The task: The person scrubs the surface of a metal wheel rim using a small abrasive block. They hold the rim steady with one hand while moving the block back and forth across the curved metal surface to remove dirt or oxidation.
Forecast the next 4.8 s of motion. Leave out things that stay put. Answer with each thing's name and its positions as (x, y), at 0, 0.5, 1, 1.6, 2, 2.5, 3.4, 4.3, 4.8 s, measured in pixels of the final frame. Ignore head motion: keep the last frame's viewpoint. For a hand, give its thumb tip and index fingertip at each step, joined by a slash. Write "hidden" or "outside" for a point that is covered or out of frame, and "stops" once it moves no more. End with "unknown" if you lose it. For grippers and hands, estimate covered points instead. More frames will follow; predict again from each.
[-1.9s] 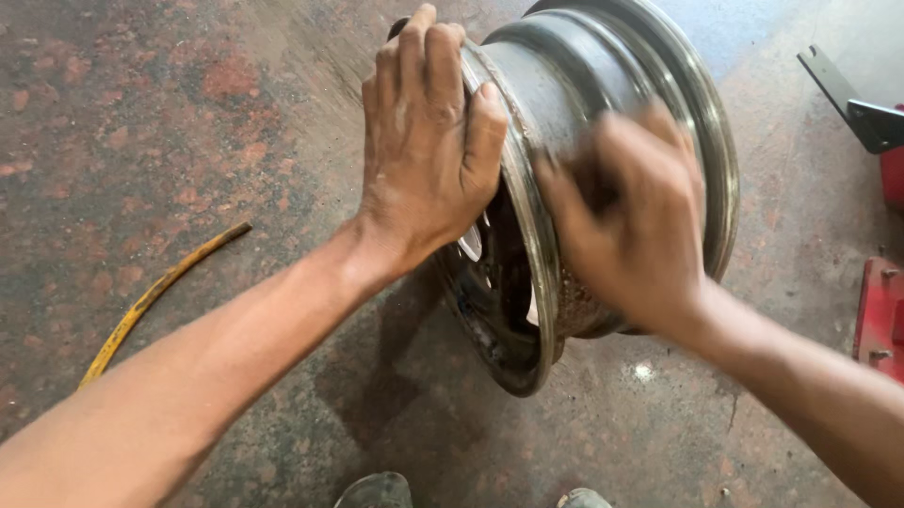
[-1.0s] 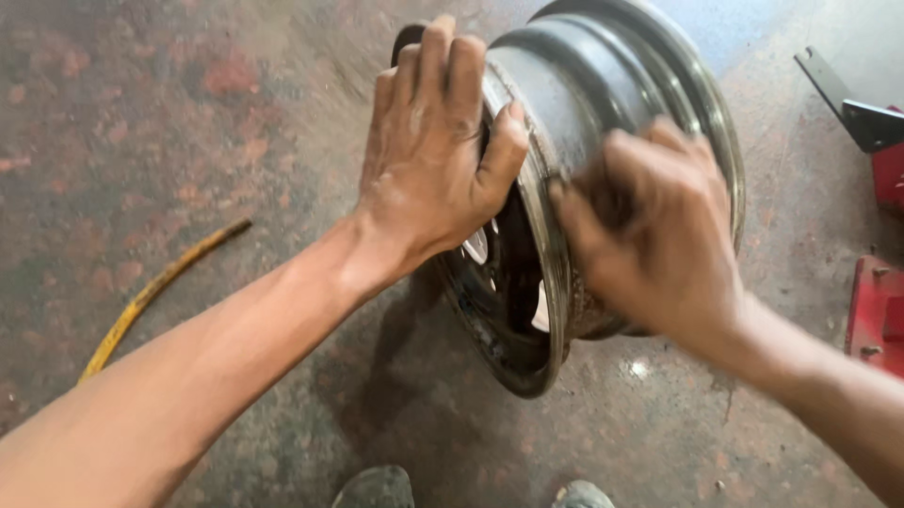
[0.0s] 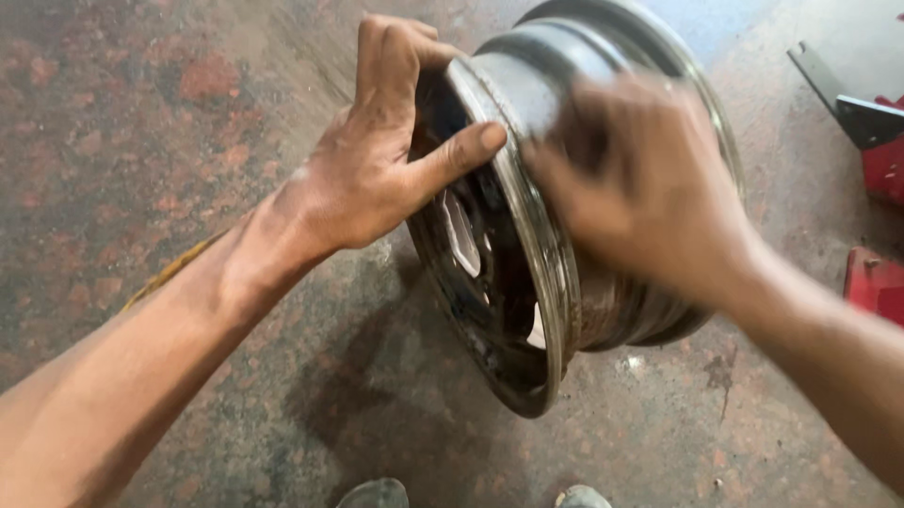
metal wheel rim: (572, 200) (580, 191) (570, 190) (572, 186) (572, 193) (569, 186) (567, 183) (566, 182) (571, 177)
small dark abrasive block: (534, 141) (538, 136) (530, 128) (543, 174) (503, 89) (542, 152) (521, 134) (525, 136) (537, 158)
left hand: (500, 150)/(448, 73) (496, 106)/(438, 63) (480, 96)/(441, 73) (458, 86)/(445, 80) (457, 88)/(450, 80) (439, 69)/(422, 33) (434, 42)/(422, 17) (456, 45)/(438, 35) (471, 109)/(424, 29)
right hand: (542, 153)/(572, 171) (548, 150)/(583, 167) (540, 145)/(574, 157) (538, 190)/(581, 205) (529, 131)/(561, 146) (543, 161)/(585, 191) (542, 166)/(570, 190) (523, 144)/(564, 160) (535, 169)/(578, 185)

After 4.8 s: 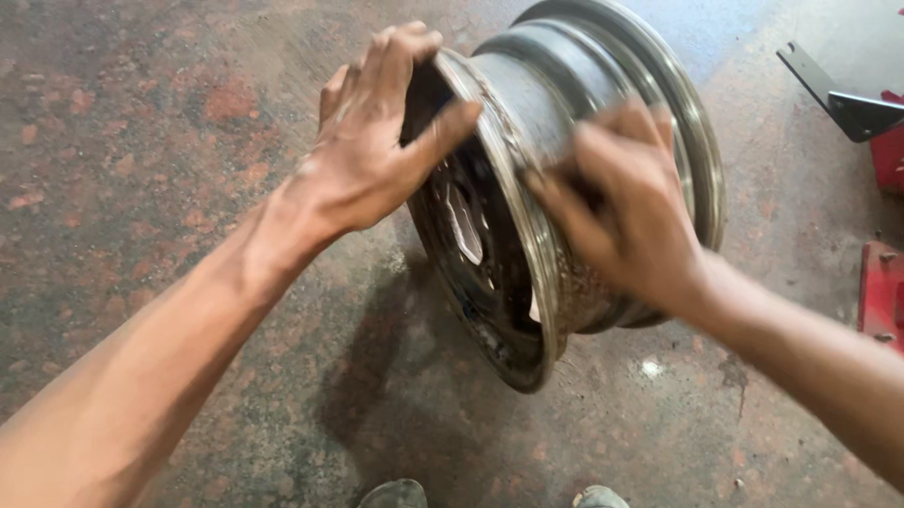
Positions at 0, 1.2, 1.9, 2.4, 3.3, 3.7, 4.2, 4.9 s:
small dark abrasive block: (531, 169) (501, 110) (486, 99) (534, 169) (550, 196) (529, 134) (545, 171) (548, 175)
left hand: (469, 124)/(426, 51) (513, 227)/(450, 92) (508, 243)/(450, 106) (509, 214)/(450, 78) (510, 206)/(451, 74) (513, 219)/(461, 83) (504, 212)/(444, 73) (503, 222)/(451, 83)
right hand: (529, 179)/(569, 195) (522, 125)/(550, 127) (510, 120)/(524, 119) (541, 172)/(573, 184) (551, 201)/(586, 205) (542, 155)/(580, 162) (541, 166)/(584, 192) (542, 189)/(567, 198)

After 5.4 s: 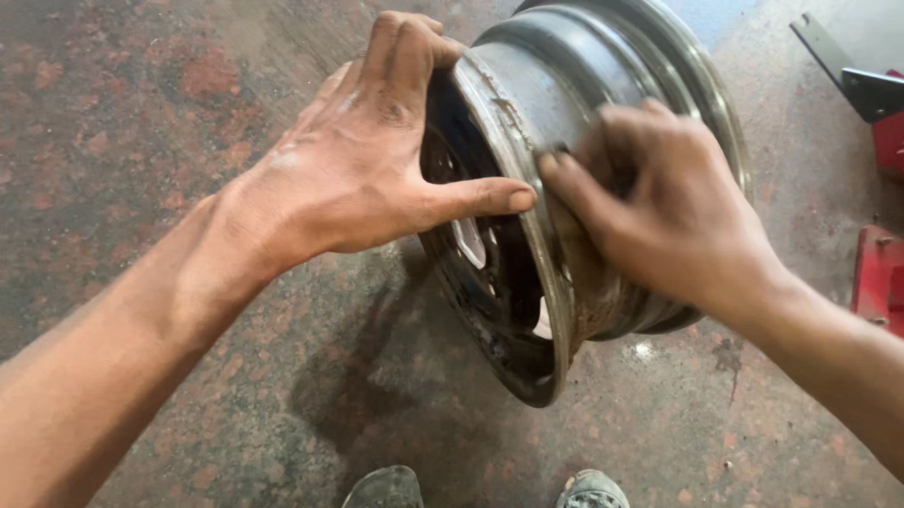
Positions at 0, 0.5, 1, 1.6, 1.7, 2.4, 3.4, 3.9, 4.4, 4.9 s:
small dark abrasive block: (554, 152) (534, 131) (551, 164) (548, 152) (537, 139) (543, 125) (527, 120) (570, 125) (534, 128) (509, 103)
left hand: (505, 216)/(447, 68) (526, 266)/(464, 88) (544, 289)/(477, 101) (545, 299)/(475, 115) (547, 311)/(483, 118) (556, 312)/(480, 91) (555, 302)/(478, 129) (548, 303)/(481, 134) (552, 298)/(473, 105) (549, 301)/(478, 111)
right hand: (561, 174)/(585, 199) (557, 160)/(578, 175) (542, 169)/(580, 185) (537, 153)/(573, 168) (537, 157)/(571, 173) (546, 139)/(569, 164) (542, 148)/(561, 158) (572, 149)/(582, 172) (541, 136)/(566, 158) (532, 125)/(546, 136)

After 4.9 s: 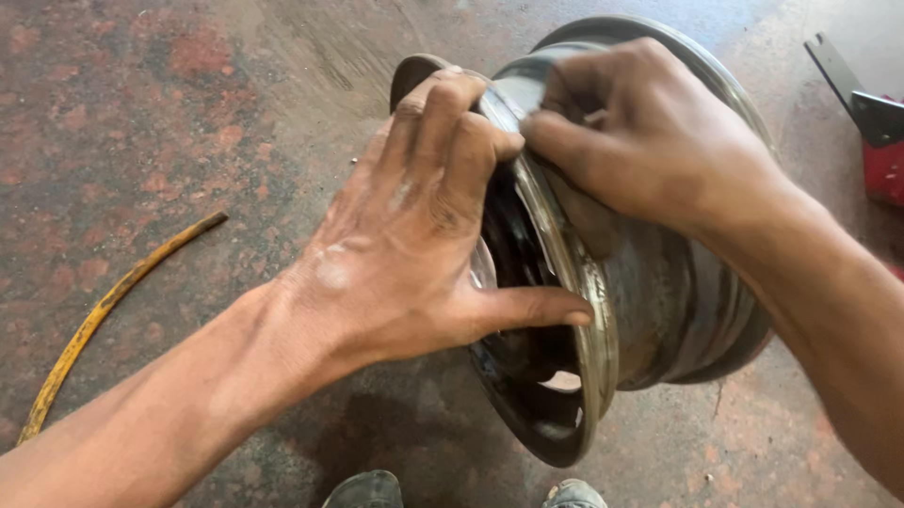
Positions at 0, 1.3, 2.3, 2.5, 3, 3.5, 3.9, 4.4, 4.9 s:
metal wheel rim: (602, 234) (610, 243) (574, 206) (583, 196) (580, 197) (582, 205) (584, 212) (593, 225) (596, 218)
small dark abrasive block: (533, 119) (534, 103) (551, 156) (577, 188) (551, 127) (575, 177) (571, 210) (515, 74) (561, 185)
left hand: (572, 333)/(509, 132) (580, 299)/(500, 152) (473, 48)/(466, 11) (474, 34)/(460, 27) (467, 34)/(457, 25) unknown
right hand: (555, 143)/(568, 155) (542, 127)/(566, 122) (563, 181)/(600, 204) (568, 177)/(603, 204) (569, 159)/(602, 184) (571, 169)/(605, 201) (562, 183)/(599, 212) (543, 111)/(574, 130) (552, 153)/(581, 171)

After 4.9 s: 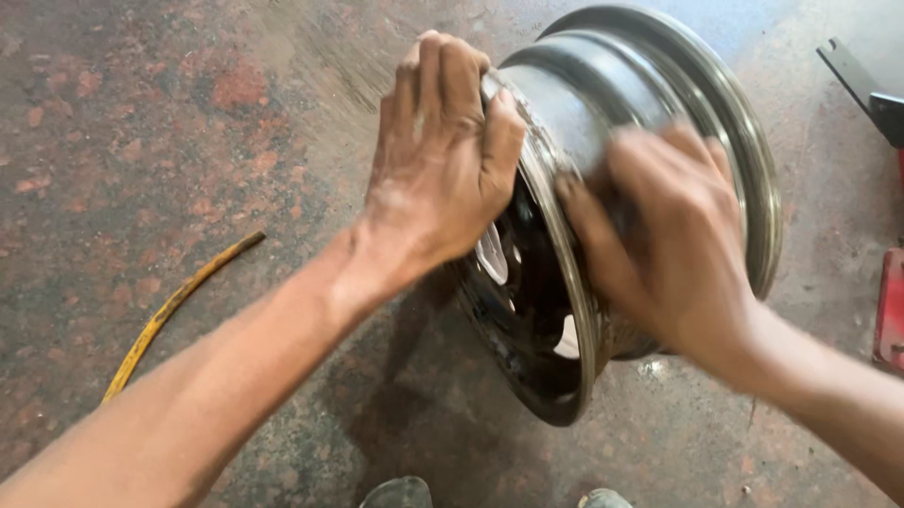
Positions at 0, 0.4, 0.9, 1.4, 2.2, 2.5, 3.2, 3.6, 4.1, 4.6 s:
metal wheel rim: (602, 209) (592, 208) (601, 209) (601, 207) (589, 200) (587, 196) (582, 188) (579, 184) (586, 196) (592, 196)
small dark abrasive block: (568, 178) (564, 204) (518, 62) (567, 169) (582, 246) (586, 237) (587, 213) (578, 162) (625, 179) (584, 192)
left hand: (500, 99)/(489, 80) (488, 81)/(482, 77) (491, 85)/(471, 58) (493, 105)/(483, 82) (479, 41)/(453, 14) unknown
right hand: (559, 148)/(587, 165) (558, 181)/(591, 213) (534, 95)/(549, 117) (558, 159)/(590, 183) (575, 209)/(597, 226) (576, 201)/(614, 236) (583, 188)/(618, 219) (582, 176)/(619, 205) (623, 196)/(629, 204) (581, 177)/(602, 191)

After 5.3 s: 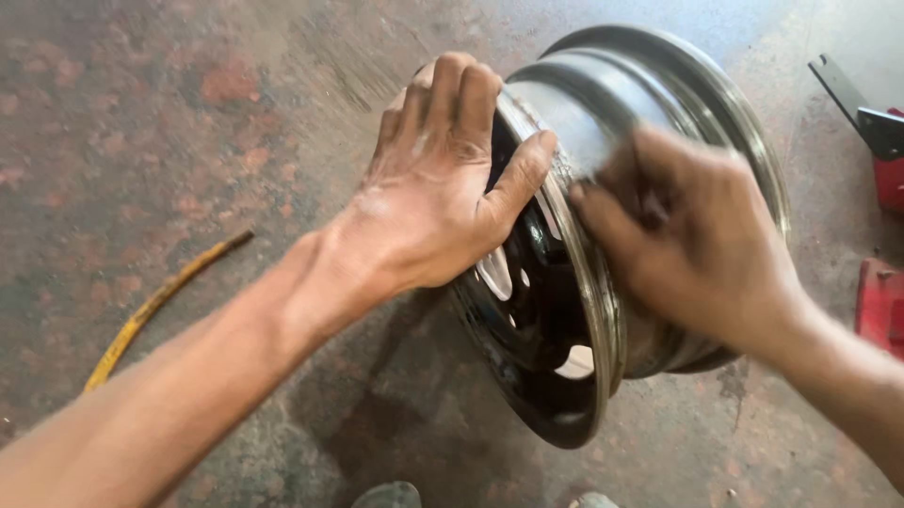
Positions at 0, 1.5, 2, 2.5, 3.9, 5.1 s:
small dark abrasive block: (583, 185) (534, 122) (589, 209) (545, 121) (555, 157) (529, 113)
left hand: (540, 154)/(494, 118) (525, 185)/(485, 155) (529, 183)/(489, 141) (535, 184)/(498, 143) (532, 199)/(497, 151) (536, 196)/(500, 147)
right hand: (577, 175)/(602, 181) (560, 153)/(581, 159) (588, 194)/(616, 213) (567, 148)/(584, 157) (565, 156)/(587, 164) (545, 132)/(565, 136)

